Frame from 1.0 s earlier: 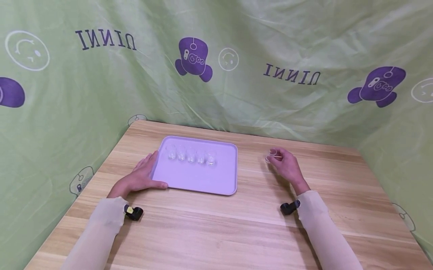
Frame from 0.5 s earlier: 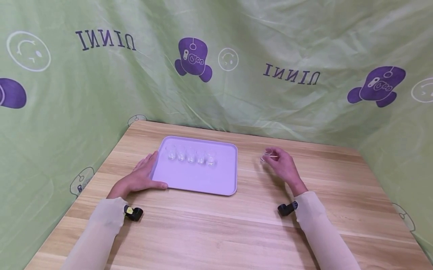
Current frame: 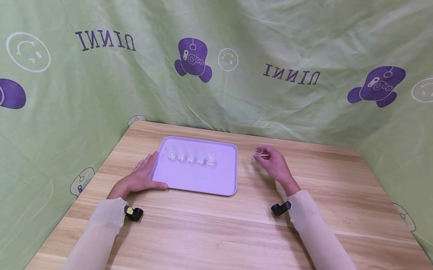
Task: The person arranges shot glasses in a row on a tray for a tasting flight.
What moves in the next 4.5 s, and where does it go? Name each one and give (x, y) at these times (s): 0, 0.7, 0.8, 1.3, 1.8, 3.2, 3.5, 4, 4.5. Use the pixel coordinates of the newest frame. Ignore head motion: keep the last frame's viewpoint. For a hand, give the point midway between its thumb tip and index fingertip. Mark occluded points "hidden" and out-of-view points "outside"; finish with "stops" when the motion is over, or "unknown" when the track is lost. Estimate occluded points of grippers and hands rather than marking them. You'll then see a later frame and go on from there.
clear shot glass: (257, 155) (242, 156) (241, 156) (234, 157) (230, 157) (223, 158) stops
right hand: (255, 153) (241, 155) (238, 155) (231, 157) (228, 157) (221, 158) stops

